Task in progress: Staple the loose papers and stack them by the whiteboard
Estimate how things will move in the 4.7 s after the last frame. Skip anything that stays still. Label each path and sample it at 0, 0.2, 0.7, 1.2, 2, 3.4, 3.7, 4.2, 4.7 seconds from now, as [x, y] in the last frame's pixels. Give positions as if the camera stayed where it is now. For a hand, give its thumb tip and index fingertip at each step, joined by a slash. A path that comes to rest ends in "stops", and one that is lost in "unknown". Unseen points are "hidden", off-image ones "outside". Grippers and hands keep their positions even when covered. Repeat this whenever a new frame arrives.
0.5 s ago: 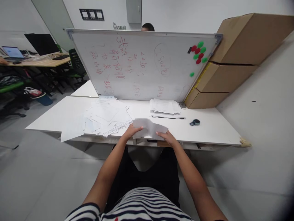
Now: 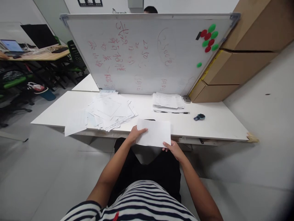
set of blank white sheets: [154, 133] [162, 135] [174, 136] [169, 134] [170, 135] [167, 134] [168, 134] [183, 134] [176, 132]
left hand: [148, 129]/[145, 127] [151, 127]/[148, 126] [151, 124]/[149, 120] [151, 125]/[149, 121] [151, 125]/[148, 121] [154, 114]/[155, 114] [150, 112]/[150, 112] [149, 122]/[146, 121] [147, 122]/[146, 119]
right hand: [164, 142]/[163, 144] [171, 145]/[170, 149] [184, 146]/[184, 151] [180, 144]/[179, 149] [180, 145]/[179, 150] [176, 143]/[175, 148] [178, 142]/[176, 146] [196, 145]/[196, 147] [191, 143]/[190, 143]

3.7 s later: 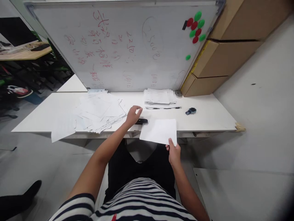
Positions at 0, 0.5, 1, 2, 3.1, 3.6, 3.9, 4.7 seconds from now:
set of blank white sheets: [159, 131] [174, 131] [167, 130] [159, 95] stops
left hand: [141, 110]/[141, 110] [141, 121]/[138, 120] [139, 120]/[138, 117] [141, 121]/[137, 117] [141, 121]/[138, 117] [142, 121]/[138, 117] [141, 121]/[138, 116] [107, 112]/[100, 109]
right hand: [170, 138]/[169, 142] [186, 140]/[187, 142] [181, 140]/[181, 139] [164, 98]/[171, 95] [157, 103]/[157, 101] [160, 102]/[160, 101] [153, 128]/[154, 122] [154, 130]/[155, 123]

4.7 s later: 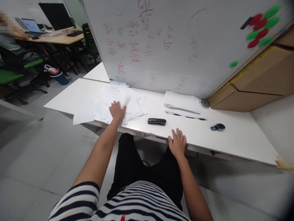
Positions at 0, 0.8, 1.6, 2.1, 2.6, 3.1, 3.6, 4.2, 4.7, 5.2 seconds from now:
set of blank white sheets: [119, 98] [124, 100] [126, 102] [123, 91] [139, 116] [160, 124] [167, 129] [169, 134] [171, 127] [164, 125]
left hand: [125, 107]/[119, 103] [126, 110]/[128, 109] [129, 112]/[127, 109] [118, 99]/[118, 102] [125, 120]/[126, 121] [152, 128]/[149, 122] [155, 136]/[154, 130] [154, 133]/[157, 132] [162, 127]/[162, 125] [159, 131]/[159, 130]
right hand: [170, 138]/[172, 130] [170, 138]/[172, 131] [170, 137]/[172, 130] [169, 138]/[172, 130] [148, 125]/[160, 108] [177, 129]/[173, 132] [186, 131]/[180, 128] [184, 132]/[181, 127] [183, 129]/[184, 124] [173, 134]/[175, 129]

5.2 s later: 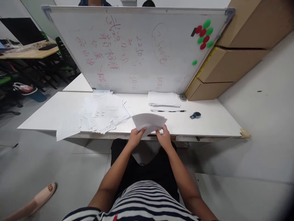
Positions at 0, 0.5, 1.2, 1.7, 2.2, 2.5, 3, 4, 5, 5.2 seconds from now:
black stapler: [143, 120] [143, 120] [147, 121] [148, 123] [148, 125] [149, 126] [148, 125] [149, 125] [145, 120] [144, 119]
set of blank white sheets: [149, 122] [168, 141] [171, 142] [165, 139] [160, 140] [160, 139] [160, 139] [159, 139] [171, 134] [172, 134]
left hand: [145, 128]/[146, 128] [160, 146]/[162, 142] [147, 123]/[144, 120] [149, 126]/[146, 122] [149, 128]/[148, 123] [148, 122]/[149, 123] [160, 117]/[158, 116] [147, 112]/[149, 113] [144, 120]/[142, 119] [144, 120]/[142, 120]
right hand: [158, 128]/[159, 123] [167, 151]/[166, 146] [175, 151]/[175, 150] [171, 147]/[169, 146] [168, 146]/[166, 146] [168, 146]/[165, 146] [172, 143]/[169, 142] [167, 148]/[167, 146] [189, 144]/[188, 143] [189, 144]/[188, 144]

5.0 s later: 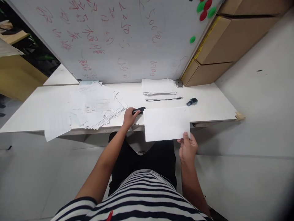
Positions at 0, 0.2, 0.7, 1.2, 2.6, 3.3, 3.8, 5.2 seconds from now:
set of blank white sheets: [167, 123] [168, 123] [162, 123] [161, 99] [159, 86] stops
set of printed white sheets: [96, 106] [96, 106] [96, 106] [96, 106] [96, 106] [97, 108] [100, 107] [151, 139]
left hand: [139, 111]/[136, 111] [138, 111]/[136, 111] [138, 111]/[137, 111] [142, 113]/[139, 111] [110, 110]/[105, 105] [108, 110]/[98, 109] [111, 111]/[110, 109] [128, 131]/[128, 122]
right hand: [185, 132]/[184, 131] [186, 133]/[184, 132] [178, 131]/[177, 129] [174, 102]/[175, 105] [150, 113]/[149, 109] [151, 113]/[149, 109] [151, 113]/[149, 109] [161, 139]/[161, 136]

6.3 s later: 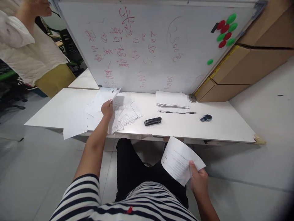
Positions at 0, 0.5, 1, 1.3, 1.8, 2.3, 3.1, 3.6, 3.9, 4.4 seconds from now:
set of printed white sheets: [181, 160] [177, 149] [188, 155] [191, 153] [170, 144] [155, 128] [168, 142] [183, 147] [176, 145] [176, 146]
left hand: [111, 102]/[112, 101] [160, 150]/[169, 146] [171, 166]/[177, 154] [168, 155]/[177, 150] [161, 158]/[159, 137] [145, 129]/[144, 125] [157, 131]/[156, 125] [157, 124]/[153, 121] [158, 127]/[155, 123] [159, 128]/[155, 123]
right hand: [189, 162]/[189, 160] [182, 147]/[174, 137] [195, 149]/[187, 143] [205, 154]/[193, 145] [182, 147]/[177, 140] [167, 132]/[163, 127] [178, 152]/[176, 147] [189, 155]/[187, 151] [184, 152]/[181, 149] [183, 153]/[181, 149]

